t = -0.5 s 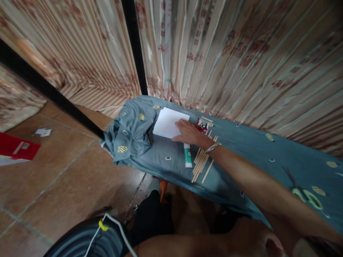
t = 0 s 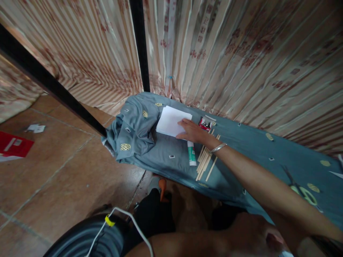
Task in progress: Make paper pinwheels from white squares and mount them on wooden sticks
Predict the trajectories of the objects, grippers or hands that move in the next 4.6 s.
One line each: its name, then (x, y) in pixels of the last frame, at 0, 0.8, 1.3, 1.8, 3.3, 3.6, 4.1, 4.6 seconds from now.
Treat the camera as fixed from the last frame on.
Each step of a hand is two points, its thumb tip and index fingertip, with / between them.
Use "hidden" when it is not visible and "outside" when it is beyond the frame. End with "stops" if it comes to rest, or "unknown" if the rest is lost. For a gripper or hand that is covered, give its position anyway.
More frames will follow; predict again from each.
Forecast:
white paper square: (174, 122) (185, 103) (330, 162) (257, 179) (252, 166) (250, 165) (250, 166) (252, 168)
left hand: (277, 247)/(286, 251) (266, 230)/(275, 234) (248, 186)/(240, 160) (235, 185)/(246, 181) (248, 193)/(253, 178) (247, 193)/(249, 176) (246, 194)/(247, 176) (241, 191)/(241, 175)
right hand: (177, 137)/(178, 125) (199, 108)/(198, 114) outside (250, 205)/(245, 191) (266, 179)/(263, 172) (265, 178)/(261, 171) (260, 178)/(262, 170) (263, 183)/(271, 172)

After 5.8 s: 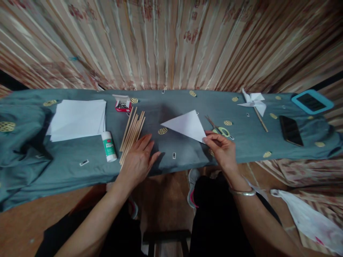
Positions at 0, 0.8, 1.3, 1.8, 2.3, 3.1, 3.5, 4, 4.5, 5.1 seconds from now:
white paper square: (188, 126) (177, 142) (176, 153) (173, 146) (175, 143) stops
left hand: (159, 152)/(157, 141) (168, 158)/(173, 156) (161, 165)/(170, 159) (161, 157)/(163, 155) (169, 160)/(179, 148) (179, 163)/(178, 147) (178, 164)/(178, 146) (179, 164)/(178, 146) (179, 164)/(178, 146) (179, 167)/(178, 147)
right hand: (204, 138)/(205, 139) (181, 172)/(182, 148) (191, 161)/(184, 156) (190, 152)/(187, 150) (187, 148)/(186, 143) (188, 146)/(188, 140) (188, 145)/(187, 140) (189, 144)/(188, 139) (180, 163)/(173, 155) (181, 165)/(176, 155)

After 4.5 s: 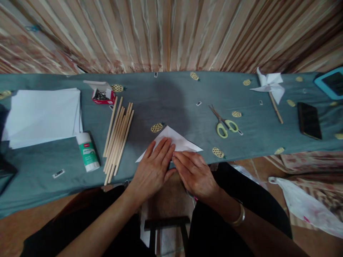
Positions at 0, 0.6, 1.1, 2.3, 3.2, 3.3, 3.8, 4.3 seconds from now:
white paper square: (173, 141) (173, 141) (175, 144) (166, 148) (161, 170) (164, 175) (139, 148) (100, 123)
left hand: (177, 168)/(175, 147) (177, 171)/(175, 147) (170, 171)/(170, 148) (141, 179)/(135, 153) (147, 187)/(152, 182) (155, 204)/(156, 197) (115, 171)/(120, 155) (63, 153)/(83, 137)
right hand: (178, 169)/(169, 159) (179, 170)/(172, 159) (188, 169)/(180, 158) (184, 150)/(185, 132) (204, 186)/(198, 183) (208, 181)/(201, 172) (221, 130)/(222, 126) (225, 126)/(220, 130)

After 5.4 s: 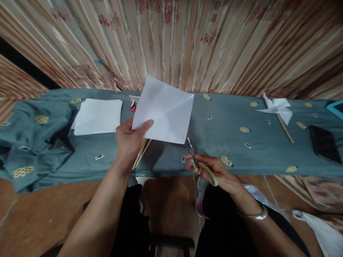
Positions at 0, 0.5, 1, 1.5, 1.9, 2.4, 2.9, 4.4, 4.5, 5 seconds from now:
white paper square: (164, 113) (169, 115) (169, 116) (169, 117) (170, 117) (170, 118) (170, 119) (174, 124) stops
left hand: (154, 121)/(150, 118) (159, 124)/(155, 123) (160, 125)/(156, 123) (160, 125)/(156, 125) (160, 126)/(157, 125) (160, 126)/(156, 124) (160, 127)/(155, 124) (163, 129)/(159, 126) stops
right hand: (199, 174)/(184, 159) (197, 171)/(183, 159) (195, 171)/(183, 159) (195, 170)/(183, 159) (196, 170)/(183, 159) (194, 171)/(182, 159) (192, 175)/(182, 161) (190, 171)/(183, 159) stops

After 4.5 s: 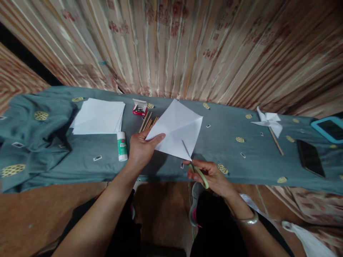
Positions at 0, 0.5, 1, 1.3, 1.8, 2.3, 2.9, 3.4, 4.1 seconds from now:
white paper square: (176, 130) (177, 130) (179, 133) (179, 132) (178, 132) (181, 134) (181, 135) (181, 135) (166, 125)
green-handled scissors: (193, 166) (193, 165) (195, 166) (194, 165) (194, 165) (194, 165) (194, 165) (195, 165) (221, 167)
left hand: (165, 135)/(161, 132) (165, 135)/(161, 131) (168, 137)/(164, 135) (167, 137)/(163, 135) (167, 138)/(163, 135) (170, 140)/(167, 137) (170, 140)/(167, 139) (170, 141)/(167, 140) (157, 132)/(153, 130)
right hand: (189, 178)/(182, 165) (189, 177)/(183, 165) (190, 178)/(185, 164) (190, 177)/(184, 161) (190, 177)/(184, 161) (189, 176)/(185, 163) (188, 178)/(185, 161) (188, 178)/(185, 164) (220, 176)/(206, 166)

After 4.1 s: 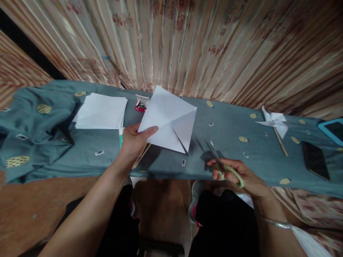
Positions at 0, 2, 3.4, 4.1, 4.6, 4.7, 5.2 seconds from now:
green-handled scissors: (223, 166) (200, 168) (193, 164) stops
left hand: (159, 127)/(155, 126) (153, 119)/(153, 116) (160, 123)/(161, 116) stops
right hand: (222, 175)/(207, 164) (192, 174)/(187, 168) (186, 172)/(184, 170) (186, 172)/(183, 170) (185, 173)/(183, 170) stops

